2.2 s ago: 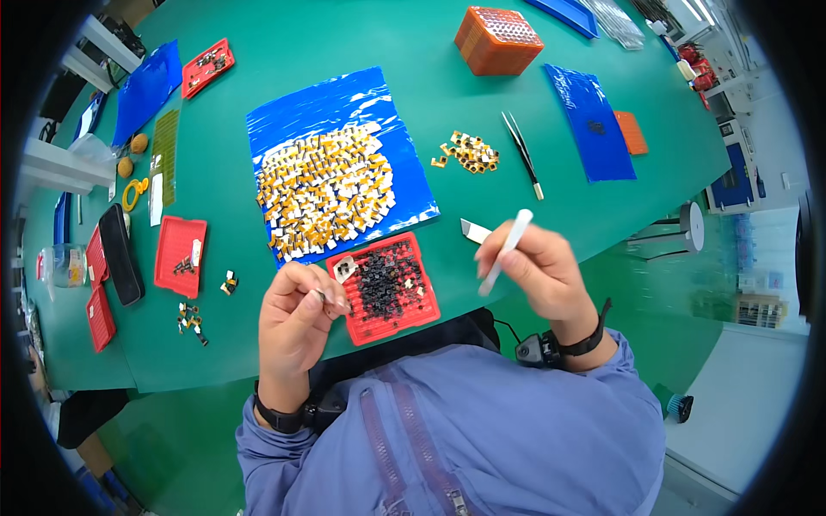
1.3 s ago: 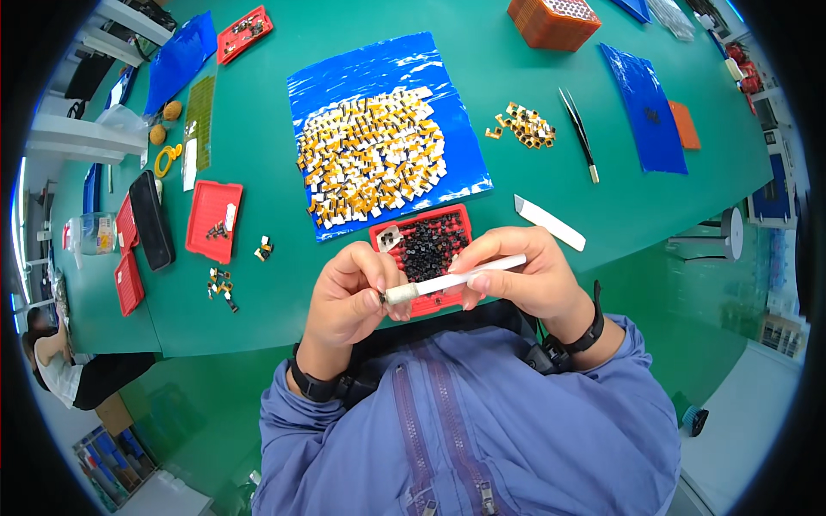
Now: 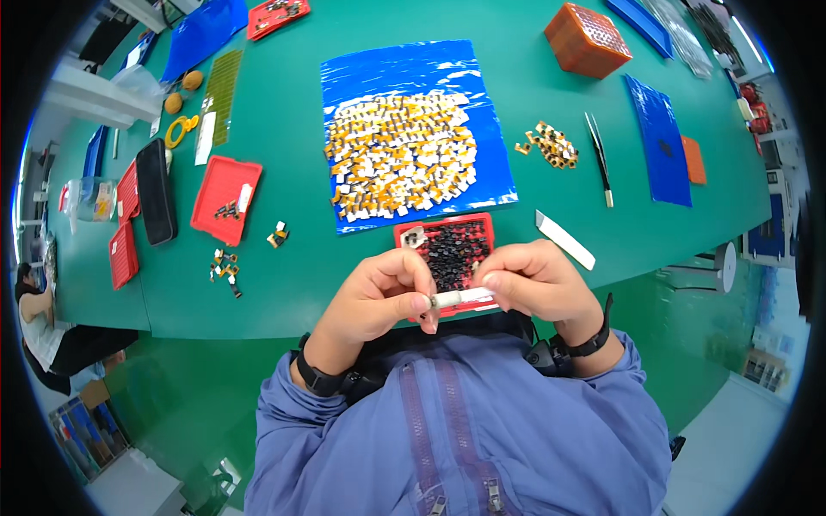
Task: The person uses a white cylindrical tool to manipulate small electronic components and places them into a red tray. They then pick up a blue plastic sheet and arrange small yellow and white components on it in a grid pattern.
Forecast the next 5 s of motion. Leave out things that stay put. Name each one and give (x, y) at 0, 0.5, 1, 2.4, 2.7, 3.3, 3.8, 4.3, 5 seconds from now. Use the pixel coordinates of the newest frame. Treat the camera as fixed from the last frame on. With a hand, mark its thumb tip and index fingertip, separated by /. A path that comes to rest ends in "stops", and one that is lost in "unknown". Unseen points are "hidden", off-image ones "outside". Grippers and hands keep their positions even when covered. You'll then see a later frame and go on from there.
white cylindrical tool: (475, 295) (469, 295) (472, 294) (485, 295) (465, 322) (472, 328) (473, 329) (471, 336) (474, 340)
small yellow and white flex component: (430, 304) (431, 300) (434, 298) (447, 302) (447, 294) (449, 301) stops
left hand: (423, 298)/(420, 295) (423, 293)/(420, 292) (424, 288)/(421, 284) (444, 300)/(448, 290) (434, 294)/(436, 297) (439, 301)/(438, 303) (438, 300)/(441, 300) (439, 303)/(444, 301) (440, 305)/(446, 306)
right hand: (487, 296)/(476, 287) (480, 306)/(478, 296) (480, 294)/(477, 289) (470, 299)/(460, 284) (468, 303)/(462, 296) (472, 306)/(469, 299) stops

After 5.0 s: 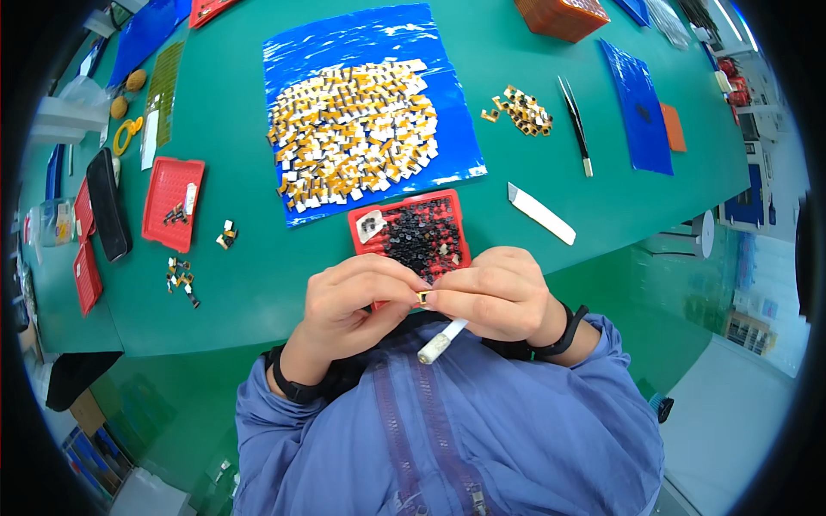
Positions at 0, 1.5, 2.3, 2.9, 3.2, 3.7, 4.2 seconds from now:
white cylindrical tool: (449, 334) (562, 152) (573, 207) (431, 315) (431, 301) (571, 135) (571, 139)
small yellow and white flex component: hidden (194, 256) (201, 260) (392, 317) (395, 284) hidden hidden
small yellow and white flex component: hidden hidden hidden (187, 285) (187, 285) (200, 272) (173, 332)
left hand: (409, 296)/(415, 298) (190, 267)/(182, 255) (192, 251)/(188, 246) (380, 324)/(379, 308) (378, 311)/(384, 296) (206, 272)/(196, 275) (175, 333)/(175, 323)
right hand: (449, 300)/(441, 292) (563, 153)/(559, 133) (564, 204)/(557, 180) (414, 316)/(393, 302) (421, 290)/(405, 280) (566, 141)/(568, 146) (566, 148)/(568, 144)

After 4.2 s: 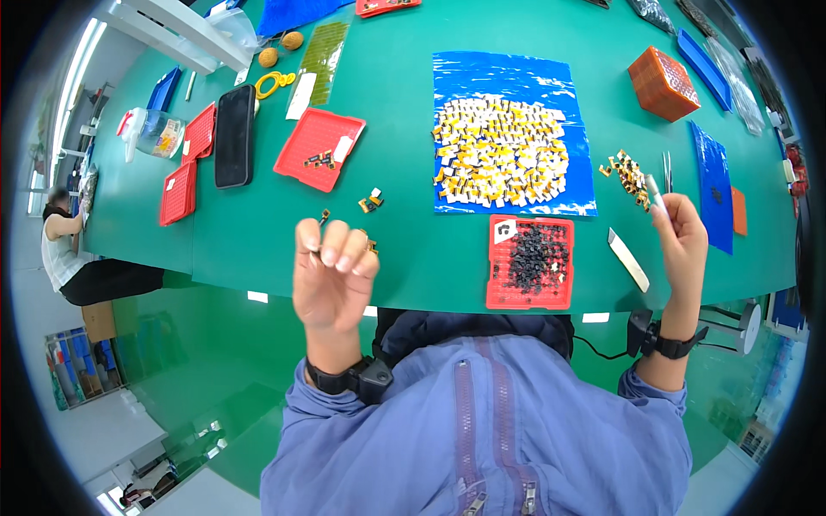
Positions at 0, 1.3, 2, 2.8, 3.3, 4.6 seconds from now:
white cylindrical tool: (658, 201) (528, 293) (545, 293) (549, 283) (571, 295) (642, 229)
small yellow and white flex component: (315, 254) (497, 298) (531, 291) (538, 276) (534, 286) hidden
left hand: (307, 259)/(309, 251) (483, 286)/(475, 282) (512, 282)/(508, 280) (521, 269)/(514, 268) (514, 294)/(514, 281) (395, 241)/(388, 228)
right hand: (654, 207)/(655, 205) (541, 293)/(541, 289) (553, 299)/(553, 294) (556, 296)/(559, 289) (557, 302)/(560, 286) (638, 229)/(642, 218)

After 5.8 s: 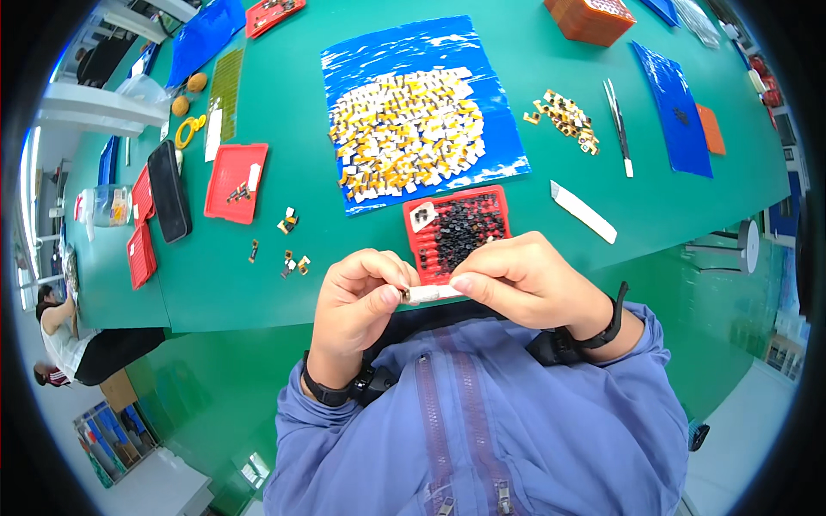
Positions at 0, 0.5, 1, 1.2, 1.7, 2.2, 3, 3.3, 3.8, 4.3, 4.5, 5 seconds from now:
white cylindrical tool: (445, 292) (463, 282) (468, 277) (471, 274) (472, 271) (505, 262) (479, 274) (480, 255) (504, 289) (490, 339) (490, 340) (597, 164)
small yellow and white flex component: (404, 294) (419, 287) (426, 281) (431, 280) (437, 273) (451, 277) (453, 290) (462, 283) (455, 280) (463, 295) (466, 299) hidden
left hand: (391, 293)/(395, 284) (410, 279)/(410, 276) (417, 276)/(418, 273) (421, 273)/(420, 270) (429, 266)/(426, 266) (444, 282)/(439, 270) (459, 294)/(457, 281) (457, 284)/(452, 273) (442, 285)/(444, 281) (449, 307)/(452, 297) (450, 312)/(455, 302) (302, 266)/(287, 259)
right hand: (461, 283)/(457, 289) (475, 281)/(484, 285) (479, 267)/(474, 268) (482, 287)/(481, 273) (488, 286)/(490, 276) (495, 274)/(495, 259) (473, 290)/(471, 298) (479, 271)/(477, 274) (502, 273)/(496, 259) (494, 301)/(481, 296) (491, 303)/(481, 293) (605, 166)/(607, 157)

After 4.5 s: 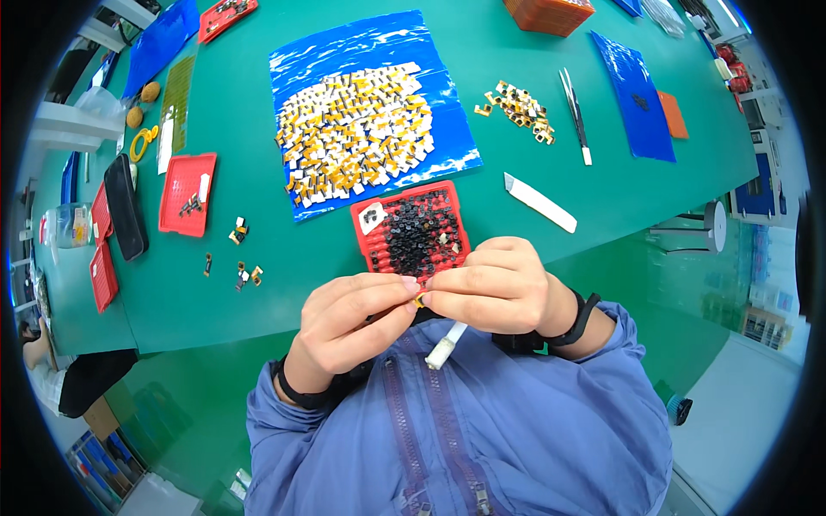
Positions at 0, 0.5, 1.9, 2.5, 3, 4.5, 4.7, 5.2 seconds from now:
white cylindrical tool: (449, 341) (553, 154) (401, 270) (415, 269) (416, 266) (454, 269) (441, 281) (508, 217)
small yellow and white flex component: (256, 275) (253, 274) (365, 278) (378, 276) (387, 272) (416, 293) (415, 302) hidden
left hand: (406, 314)/(409, 303) (256, 276)/(241, 269) (346, 261)/(355, 262) (359, 261)/(359, 263) (365, 258)/(363, 263) (401, 301)/(401, 297) (402, 303)/(402, 298) (318, 272)/(308, 261)
right hand: (447, 302)/(435, 293) (561, 155)/(563, 146) (417, 266)/(420, 269) (427, 275)/(427, 266) (432, 270)/(429, 263) (428, 300)/(423, 280) (421, 306)/(416, 284) (501, 219)/(500, 206)

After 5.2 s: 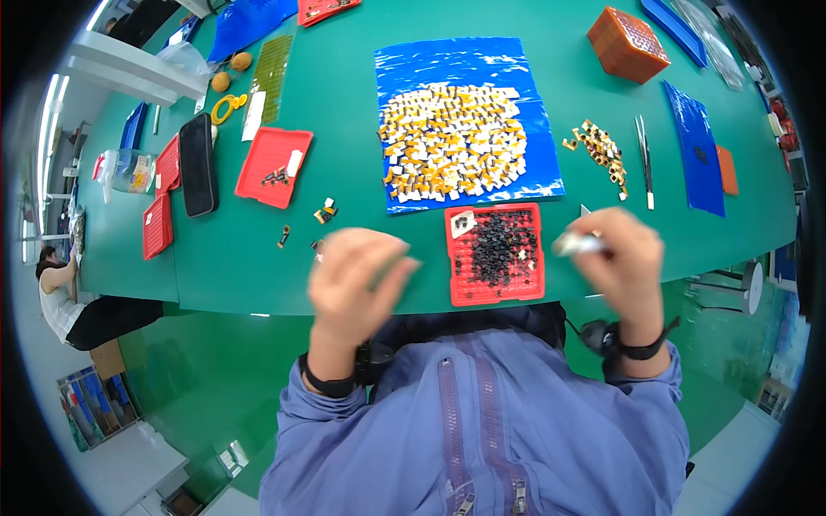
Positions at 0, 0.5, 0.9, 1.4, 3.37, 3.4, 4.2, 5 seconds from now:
white cylindrical tool: (583, 244) (640, 180) (537, 275) (486, 296) (502, 284) (509, 282) (554, 262) (562, 262)
small yellow and white flex component: (325, 253) (321, 252) (363, 279) (452, 298) (472, 284) (473, 281) (480, 291) (481, 294)
left hand: (403, 264)/(398, 252) (325, 263)/(312, 251) (363, 280)/(351, 271) (439, 293)/(437, 286) (463, 274)/(456, 272) (463, 274)/(457, 273) (476, 300)/(470, 292) (474, 302)/(473, 295)
right hand: (576, 245)/(578, 233) (639, 183)/(647, 178) (552, 282)/(544, 267) (502, 299)/(497, 296) (514, 302)/(519, 287) (515, 300)/(518, 285) (545, 276)/(544, 259) (550, 273)/(549, 257)

